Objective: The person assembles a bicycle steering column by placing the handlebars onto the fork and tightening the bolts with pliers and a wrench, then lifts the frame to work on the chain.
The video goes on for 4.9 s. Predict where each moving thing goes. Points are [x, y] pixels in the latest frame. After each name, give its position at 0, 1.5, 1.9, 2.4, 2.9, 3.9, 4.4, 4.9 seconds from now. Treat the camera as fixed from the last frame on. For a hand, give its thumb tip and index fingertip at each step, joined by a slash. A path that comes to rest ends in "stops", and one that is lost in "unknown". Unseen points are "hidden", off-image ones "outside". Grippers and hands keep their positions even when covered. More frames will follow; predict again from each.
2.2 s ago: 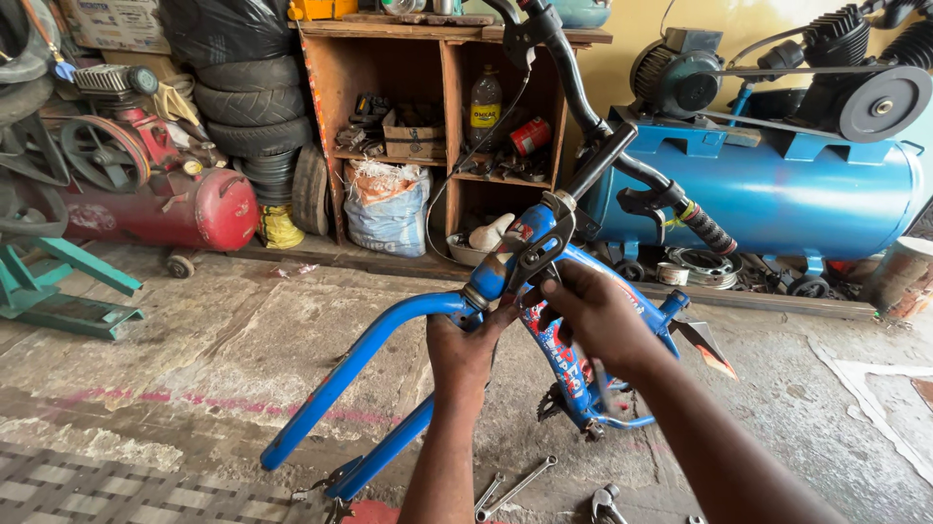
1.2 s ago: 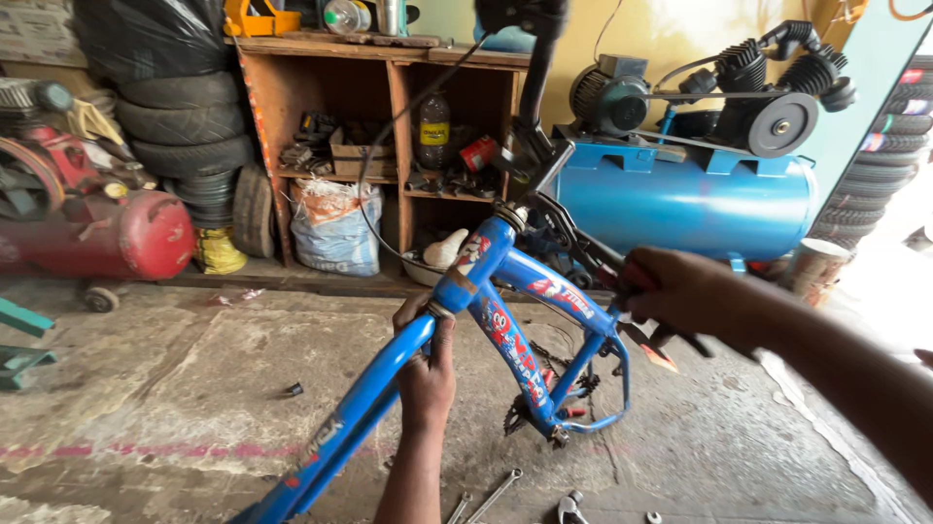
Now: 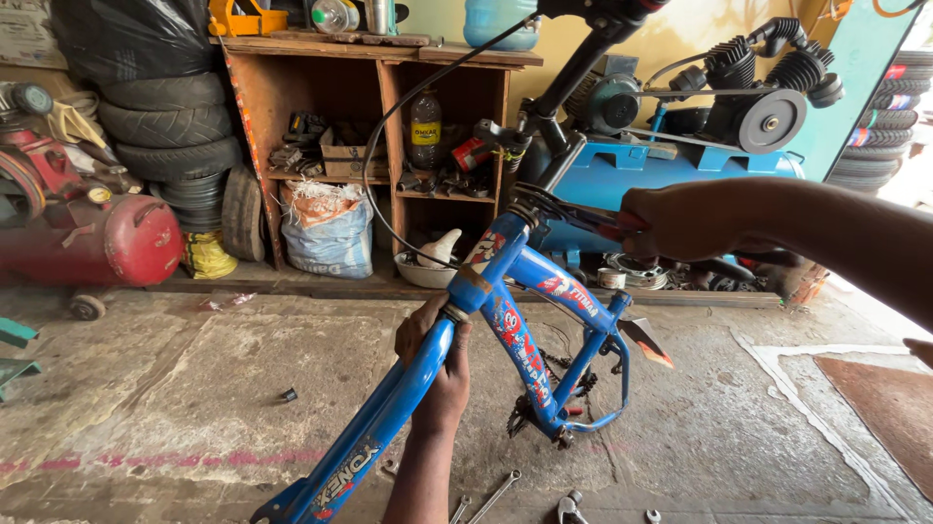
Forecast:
blue bicycle frame with fork and handlebars: [496, 288] [487, 290] [490, 285] [490, 291] [489, 295] [479, 306] [474, 305] [472, 311]
long slip-joint pliers: [598, 221] [588, 243] [594, 243] [589, 244] [584, 245] [580, 262] [563, 261] [557, 264]
left hand: [470, 323]/[444, 294] [449, 329]/[430, 310] [441, 309]/[455, 328] [450, 318]/[442, 299] [464, 329]/[441, 297] [407, 307]/[442, 343] [419, 309]/[429, 315] [426, 325]/[430, 317]
right hand: [620, 252]/[633, 246] [599, 276]/[615, 281] [602, 266]/[619, 269] [606, 274]/[623, 281] [598, 277]/[616, 282] [595, 283]/[620, 291] [575, 293]/[601, 301] [570, 291]/[602, 304]

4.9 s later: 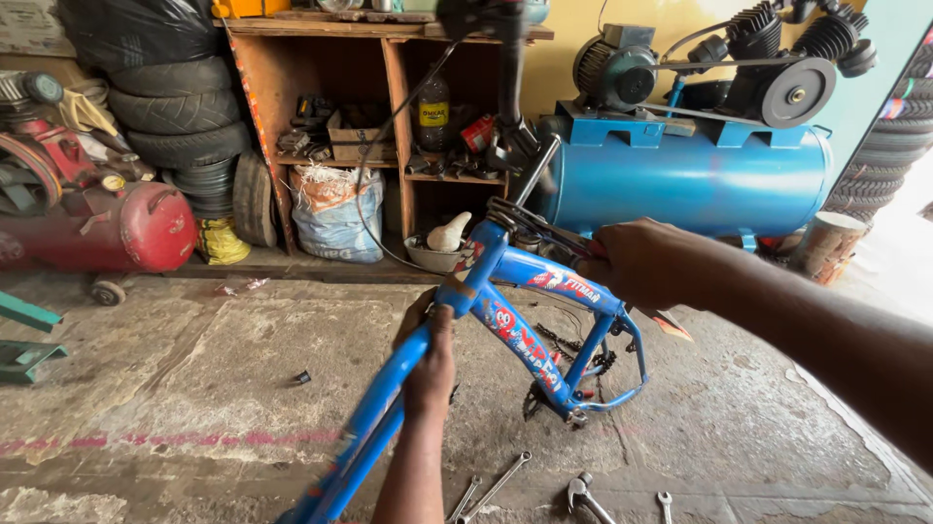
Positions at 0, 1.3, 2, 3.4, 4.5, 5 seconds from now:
blue bicycle frame with fork and handlebars: [484, 291] [466, 309] [463, 306] [473, 303] [459, 301] [457, 296]
long slip-joint pliers: [571, 242] [579, 467] [579, 467] [579, 467] hidden hidden
left hand: [439, 306]/[442, 298] [399, 303]/[417, 318] [396, 313]/[407, 325] [410, 298]/[432, 327] [389, 296]/[424, 331] [413, 308]/[418, 307]
right hand: [583, 271]/[615, 283] [545, 484]/[546, 490] [491, 222]/[495, 223] [501, 204]/[496, 220] [501, 217]/[504, 215] [504, 224]/[505, 215]

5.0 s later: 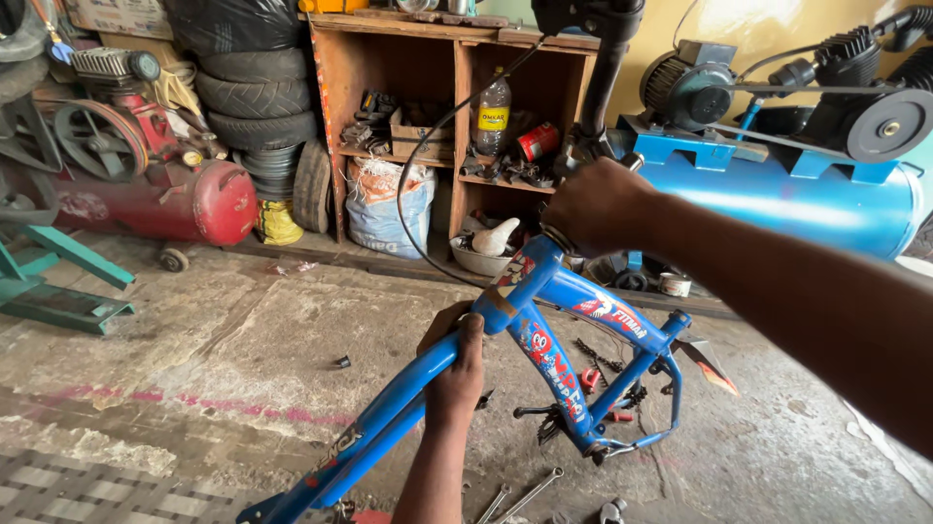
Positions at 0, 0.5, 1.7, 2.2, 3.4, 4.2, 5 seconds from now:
left hand: [478, 314]/[479, 313] [466, 302]/[478, 316] [454, 291]/[482, 328] [442, 296]/[466, 328] [444, 302]/[469, 346] [450, 301]/[466, 334] [455, 294]/[471, 328]
right hand: [573, 237]/[575, 229] [585, 261]/[571, 229] [586, 259]/[571, 223] [559, 232]/[562, 228] [574, 240]/[556, 231] [611, 264]/[597, 251] [588, 271]/[579, 236]

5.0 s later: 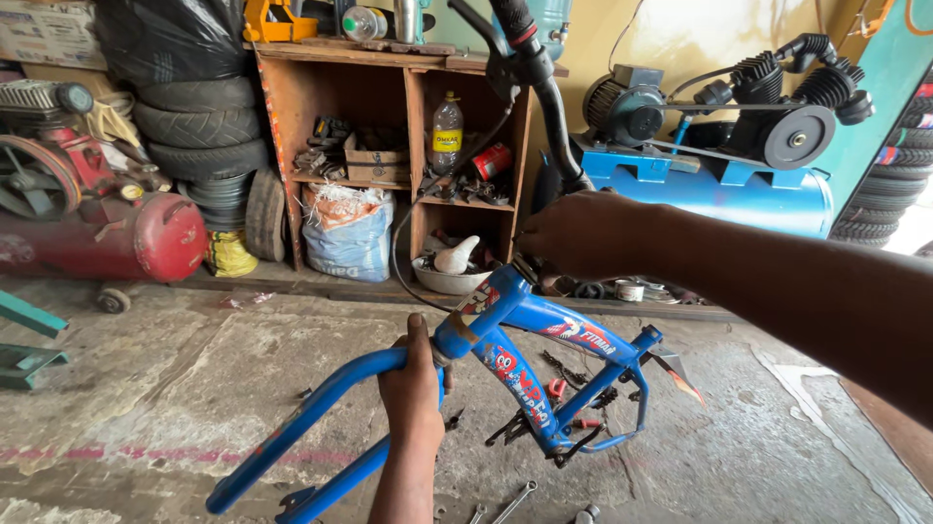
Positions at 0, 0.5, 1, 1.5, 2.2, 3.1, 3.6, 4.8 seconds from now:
blue bicycle frame with fork and handlebars: [488, 332] [489, 335] [494, 335] [504, 323] [497, 326] [501, 326] stops
left hand: [415, 317]/[434, 350] [416, 320]/[431, 350] [422, 311]/[442, 351] [440, 314]/[451, 340] [427, 311]/[444, 351] [437, 321]/[449, 344] [432, 316]/[446, 348] [436, 315]/[454, 355]
right hand: [543, 287]/[532, 254] [561, 314]/[561, 276] [560, 275]/[546, 256] [553, 243]/[552, 240] [545, 247]/[534, 233] [579, 293]/[576, 268] [584, 274]/[566, 253] [585, 266]/[578, 255]

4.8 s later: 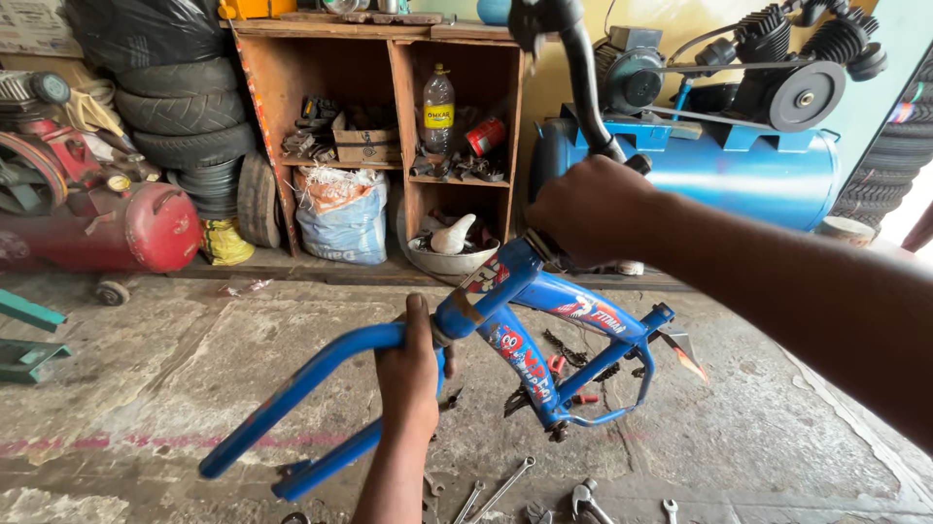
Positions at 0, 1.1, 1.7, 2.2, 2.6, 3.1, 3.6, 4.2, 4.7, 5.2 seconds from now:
blue bicycle frame with fork and handlebars: [493, 309] [489, 309] [481, 302] [475, 299] [467, 306] [465, 313] [470, 322] [471, 311] stops
left hand: [418, 300]/[439, 340] [419, 299]/[436, 334] [421, 297]/[436, 322] [409, 296]/[430, 321] [403, 296]/[426, 323] [402, 311]/[425, 334] [405, 319]/[430, 354] [422, 320]/[431, 336] [408, 312]/[438, 344] [419, 317]/[436, 340]
right hand: [571, 243]/[563, 232] [539, 216]/[517, 211] [529, 216]/[525, 212] [532, 254]/[500, 215] [546, 248]/[525, 199] [521, 224]/[511, 221] [518, 240]/[497, 231] [502, 261]/[500, 246] [512, 240]/[499, 215] [510, 238]/[498, 221]

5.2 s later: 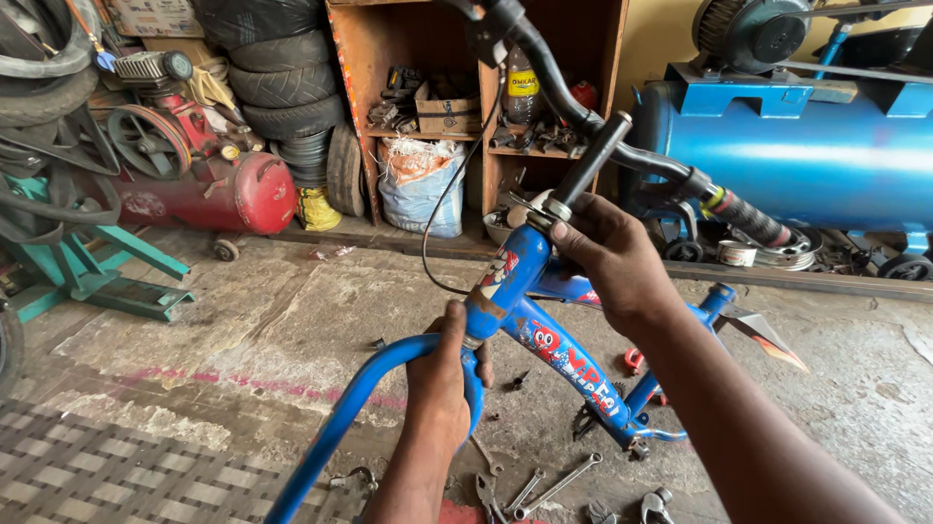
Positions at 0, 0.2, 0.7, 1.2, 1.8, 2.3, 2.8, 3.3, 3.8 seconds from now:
blue bicycle frame with fork and handlebars: [515, 306] [517, 298] [522, 297] [518, 298] [524, 297] [526, 293] stops
left hand: [451, 307]/[471, 331] [480, 314]/[478, 329] [480, 310]/[481, 329] [470, 307]/[470, 325] [474, 304]/[476, 320] [479, 300]/[479, 317] stops
right hand: [555, 227]/[547, 206] [562, 211]/[548, 196] [567, 212]/[555, 199] [574, 219]/[552, 196] [563, 219]/[552, 199] [572, 217]/[560, 187] [580, 215]/[561, 183] [589, 211]/[560, 180] [583, 207]/[568, 177]

